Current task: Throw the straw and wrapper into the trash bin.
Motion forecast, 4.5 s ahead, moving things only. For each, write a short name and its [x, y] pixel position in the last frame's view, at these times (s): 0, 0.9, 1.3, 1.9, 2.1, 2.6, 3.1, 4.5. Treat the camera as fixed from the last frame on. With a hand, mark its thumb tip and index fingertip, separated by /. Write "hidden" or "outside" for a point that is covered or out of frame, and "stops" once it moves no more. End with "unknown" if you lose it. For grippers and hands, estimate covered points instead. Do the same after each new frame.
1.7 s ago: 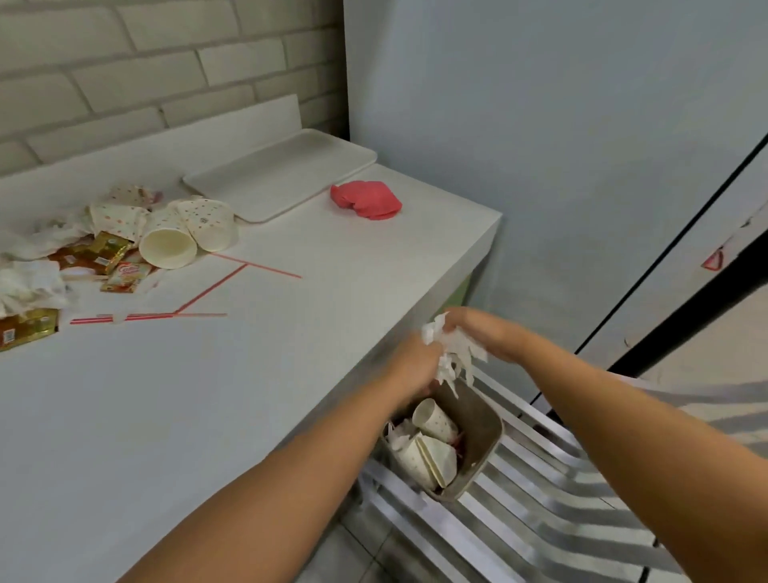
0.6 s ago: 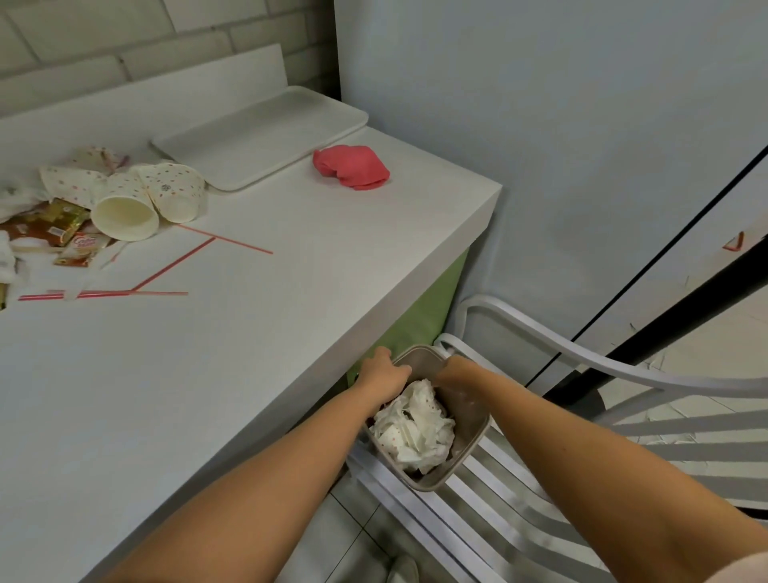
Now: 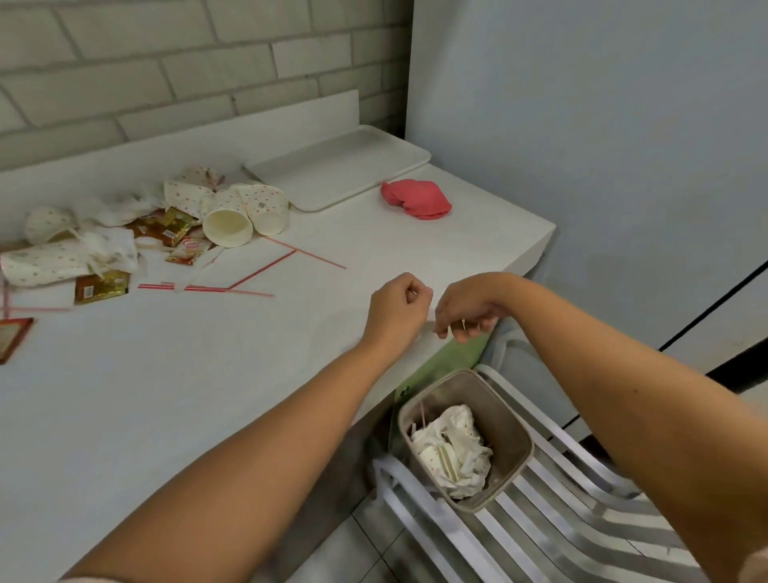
clear plastic lid: hidden outside outside outside outside outside outside [63, 285]
red sachet wrapper: [12, 338] [12, 338] [12, 338] [19, 345] [22, 341] outside outside [187, 274]
red straw with plastic fork: [6, 298] [6, 298] [6, 298] [6, 298] [6, 298] [6, 298] outside [181, 251]
left hand: [426, 286]/[428, 297] [6, 327]/[12, 329] outside outside outside outside outside [110, 261]/[114, 269]
right hand: [437, 330]/[445, 335] [93, 347]/[102, 340] outside outside/[2, 301] outside outside [11, 312]/[9, 294] [208, 272]/[200, 278]

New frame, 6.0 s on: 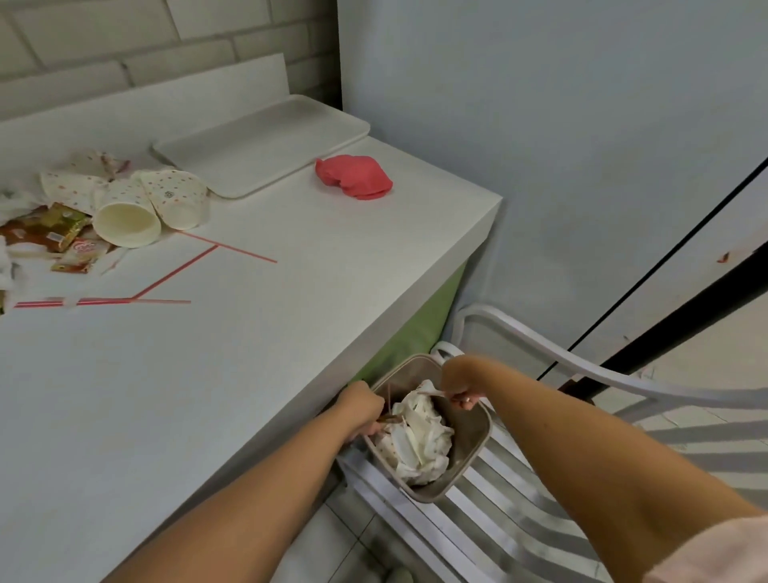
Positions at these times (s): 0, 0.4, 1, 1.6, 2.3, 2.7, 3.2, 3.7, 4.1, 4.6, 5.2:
bunch of red straws: [86, 302] [86, 302] [86, 302] [87, 303] [128, 326] [111, 332] [72, 349] [76, 343] [32, 291] [28, 286] [33, 268]
thin pink straw: [228, 246] [228, 246] [228, 246] [215, 243] [225, 269] [214, 271] [152, 281] [142, 295] [142, 273] [67, 293] hidden
red straw: [175, 272] [175, 272] [175, 272] [175, 272] [175, 272] [175, 272] [160, 301] [158, 291] [130, 275] [47, 293] hidden
left hand: [379, 402]/[378, 409] [385, 400]/[376, 396] [367, 346]/[374, 354] [105, 312]/[128, 307] [121, 317]/[122, 314] [93, 318]/[117, 308] [54, 352]/[31, 357] [63, 348]/[37, 360] [8, 306]/[33, 296] [7, 256]/[18, 266] [29, 244]/[36, 250]
right hand: [460, 388]/[453, 394] [421, 382]/[419, 375] [374, 347]/[379, 346] [253, 257]/[244, 251] [243, 282]/[242, 275] [244, 272]/[232, 271] [175, 289]/[174, 281] [179, 292]/[177, 293] [139, 275]/[130, 292] [37, 264]/[37, 282] [149, 200]/[197, 183]

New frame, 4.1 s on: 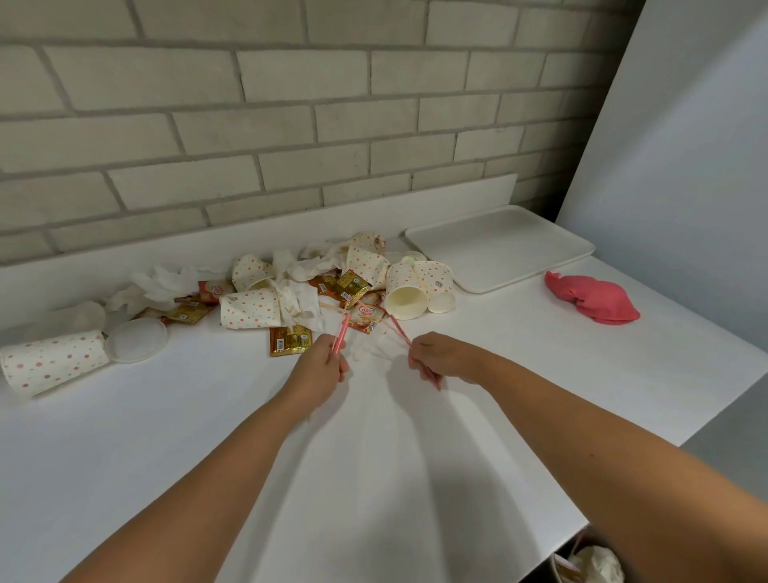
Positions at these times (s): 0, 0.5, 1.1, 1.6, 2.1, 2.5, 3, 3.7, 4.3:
bunch of red straws: [340, 341] [338, 336] [345, 323] [367, 309] [452, 328] [582, 384] [688, 554] outside outside
thin pink straw: [410, 346] [351, 345] hidden hidden hidden hidden hidden hidden hidden
red straw: [414, 350] [353, 347] hidden hidden hidden hidden hidden hidden hidden
crushed dotted paper cup: [437, 284] [437, 284] [435, 281] [449, 285] [521, 309] [668, 411] outside outside outside
left hand: [333, 352]/[347, 348] [339, 313]/[349, 323] [352, 306]/[361, 314] [370, 292]/[379, 312] [458, 309]/[464, 328] [595, 384]/[597, 393] [714, 573]/[697, 569] [611, 581]/[579, 533] [668, 537]/[664, 543]
right hand: [420, 352]/[417, 367] [364, 326]/[357, 340] [423, 285]/[454, 277] [452, 281]/[469, 271] [536, 289]/[544, 288] [673, 387]/[669, 386] outside outside [698, 570]/[686, 569]

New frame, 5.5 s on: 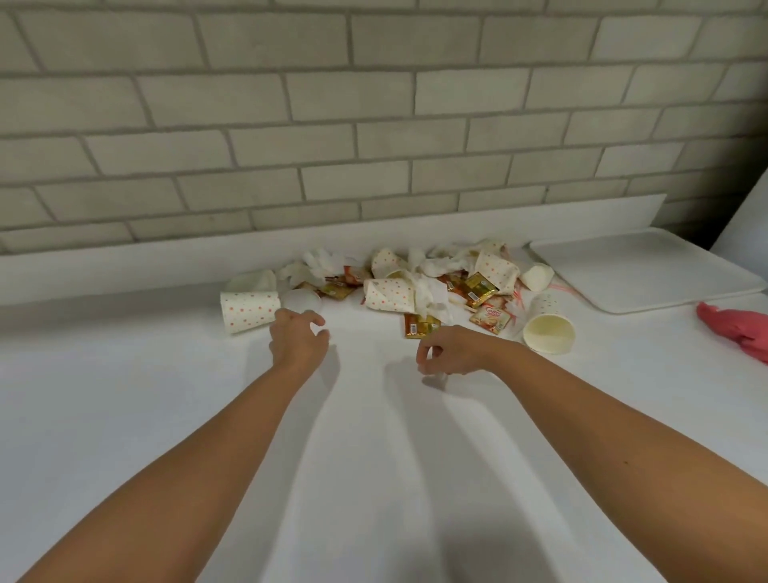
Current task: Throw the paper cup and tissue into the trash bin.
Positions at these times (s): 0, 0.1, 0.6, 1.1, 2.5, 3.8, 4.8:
crumpled white tissue: [322, 263] [322, 263] [322, 263] [329, 265] [282, 295] [333, 280] [528, 366]
large white tissue: [431, 296] [431, 296] [417, 287] [423, 275] [322, 256] [447, 327] [665, 370]
gold sachet wrapper: [421, 326] [421, 326] [421, 326] [421, 326] [421, 326] [422, 327] [618, 362]
left hand: [323, 326]/[320, 321] [304, 319]/[303, 315] [349, 298]/[344, 289] [362, 282]/[359, 272] [265, 251]/[266, 266] [323, 242]/[336, 257] [551, 326]/[545, 330]
right hand: [418, 366]/[418, 366] [407, 360]/[407, 359] [419, 308]/[416, 266] [428, 257]/[417, 246] [336, 265]/[327, 237] [422, 327]/[419, 307] [589, 351]/[604, 349]

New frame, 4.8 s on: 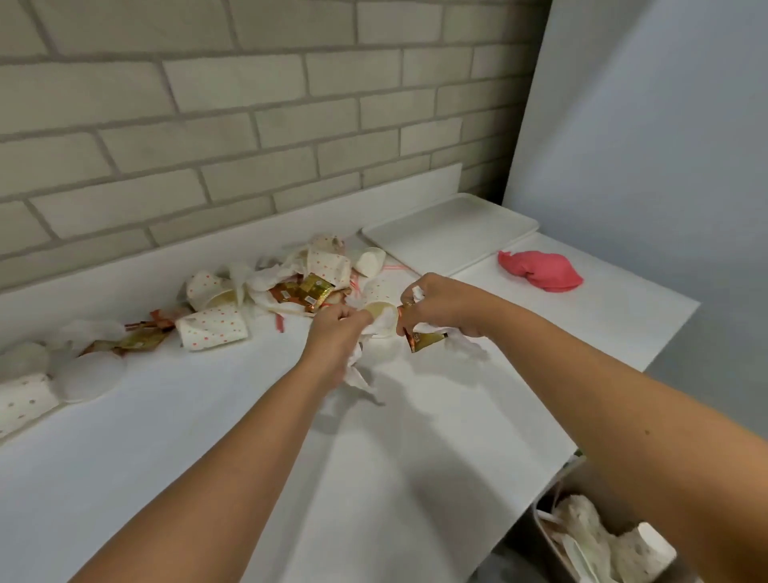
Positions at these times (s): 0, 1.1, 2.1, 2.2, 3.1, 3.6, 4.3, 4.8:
crumpled white tissue: [358, 364] [585, 509] [566, 512] stops
large white tissue: [454, 337] [642, 557] [610, 578] stops
gold sachet wrapper: [424, 338] [620, 499] [595, 525] stops
orange-dotted paper cup: [26, 402] [26, 402] [26, 402] [26, 402] [26, 402] [26, 402] [13, 410] [80, 341]
left hand: [370, 317]/[364, 324] [597, 487]/[582, 480] [624, 418]/[620, 427] [592, 396]/[588, 406] [160, 400]/[150, 382] [90, 369]/[96, 363] outside [30, 318]/[32, 306]
right hand: [403, 332]/[416, 326] [638, 506]/[642, 510] [614, 449]/[615, 460] [587, 434]/[591, 444] [218, 403]/[220, 399] [159, 358]/[162, 367] [81, 357]/[61, 361] [62, 380]/[55, 331]

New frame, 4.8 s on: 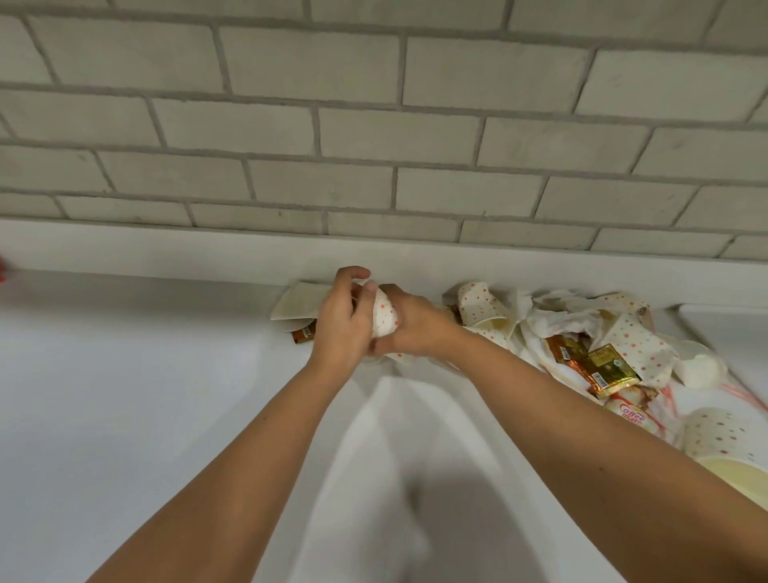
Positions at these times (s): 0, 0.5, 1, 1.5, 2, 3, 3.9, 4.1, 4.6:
orange-dotted paper cup: [377, 311] [470, 283] [482, 298] [456, 350] [466, 349] [506, 376] outside hidden outside
flattened dotted paper cup: [492, 341] [484, 355] [440, 342] [434, 294] [452, 294] [482, 318] outside hidden hidden
flattened white paper cup: [300, 303] [300, 303] [300, 303] [300, 303] [300, 303] [423, 274] outside hidden hidden
left hand: [368, 283]/[370, 271] [482, 344]/[461, 320] [437, 344]/[427, 318] [421, 308]/[422, 295] [375, 298]/[383, 288] [456, 290]/[420, 249] outside unknown
right hand: [361, 349]/[368, 296] [448, 312]/[485, 268] [463, 324]/[494, 280] [430, 350]/[435, 306] [443, 343]/[455, 299] [472, 377]/[486, 317] outside unknown

